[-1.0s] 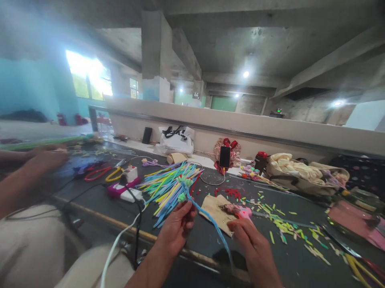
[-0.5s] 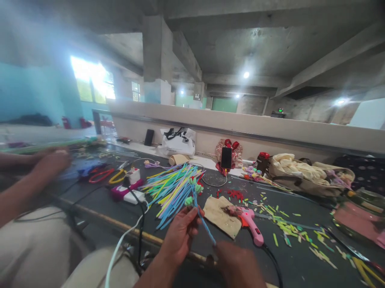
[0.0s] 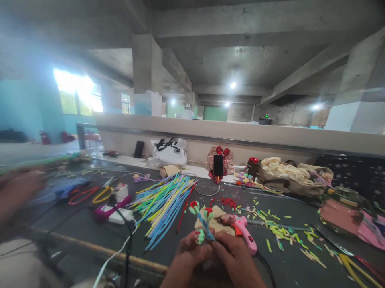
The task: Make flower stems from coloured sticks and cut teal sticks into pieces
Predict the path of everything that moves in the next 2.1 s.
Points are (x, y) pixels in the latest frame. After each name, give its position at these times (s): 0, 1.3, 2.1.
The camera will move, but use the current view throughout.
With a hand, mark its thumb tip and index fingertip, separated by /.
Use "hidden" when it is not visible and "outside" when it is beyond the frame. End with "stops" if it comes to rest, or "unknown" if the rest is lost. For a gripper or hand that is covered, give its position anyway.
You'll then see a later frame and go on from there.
green pipe-cleaner flower with blue stem: (203, 224) (208, 240) (207, 238)
left hand: (211, 247)/(212, 231) (208, 238)/(209, 230) (207, 237)/(207, 233)

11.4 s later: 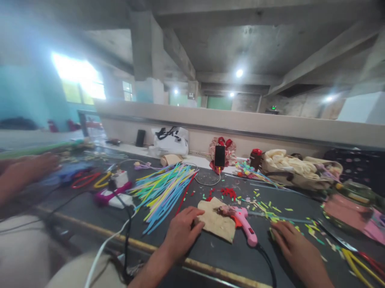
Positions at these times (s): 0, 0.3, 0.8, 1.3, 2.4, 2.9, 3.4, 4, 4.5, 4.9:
left hand: (201, 224)/(206, 217) (178, 211)/(181, 209) (171, 207)/(166, 202) unknown
right hand: (275, 234)/(271, 229) (273, 236)/(271, 232) stops

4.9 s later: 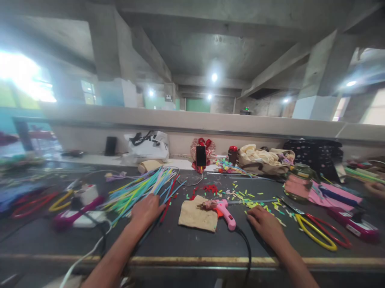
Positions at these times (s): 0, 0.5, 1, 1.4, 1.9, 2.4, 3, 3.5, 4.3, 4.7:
bunch of blue pipe cleaners: hidden hidden (157, 183) (159, 194) (164, 198) (199, 226) (187, 231) (177, 239) (188, 223) (199, 239)
left hand: (164, 203)/(160, 205) (153, 205)/(154, 208) (151, 196)/(151, 196) (164, 191)/(166, 194) (172, 194)/(173, 197) (201, 231)/(205, 249) (195, 227)/(198, 240) (192, 219)/(196, 229) (192, 222)/(196, 234) (165, 200)/(164, 200)
right hand: (250, 217)/(248, 217) (250, 216)/(248, 218) (250, 217)/(248, 217) (250, 217)/(249, 217) (250, 207)/(248, 204) (207, 201)/(204, 200) (201, 198)/(200, 200) (194, 204)/(193, 206) (189, 211)/(189, 215) (211, 201)/(210, 208)

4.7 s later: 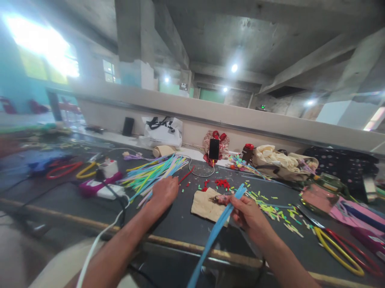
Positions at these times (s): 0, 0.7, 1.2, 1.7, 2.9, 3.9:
bunch of blue pipe cleaners: (215, 231) (221, 238) (202, 227) (195, 229) (197, 229) (200, 195)
left hand: (180, 186)/(178, 186) (181, 188)/(182, 190) (209, 199)/(210, 204) (211, 211)/(213, 224) (215, 205)/(218, 218) (207, 193)/(209, 201)
right hand: (230, 196)/(227, 203) (232, 212)/(228, 219) (216, 201)/(214, 208) (211, 202)/(208, 203) (216, 197)/(215, 200) (217, 174)/(215, 179)

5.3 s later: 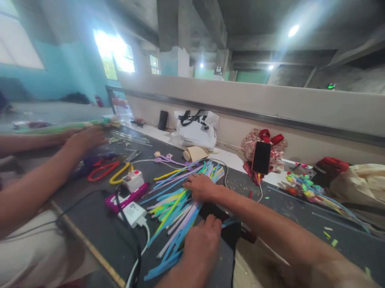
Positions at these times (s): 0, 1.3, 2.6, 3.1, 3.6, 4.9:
bunch of blue pipe cleaners: (192, 249) (198, 248) (186, 222) (209, 220) (205, 220) (205, 222)
left hand: (212, 232)/(217, 230) (216, 235)/(220, 232) (211, 206)/(207, 206) (215, 218)/(219, 209) (214, 202)/(215, 193) (224, 206)/(221, 202)
right hand: (192, 193)/(185, 188) (205, 197)/(201, 197) unknown

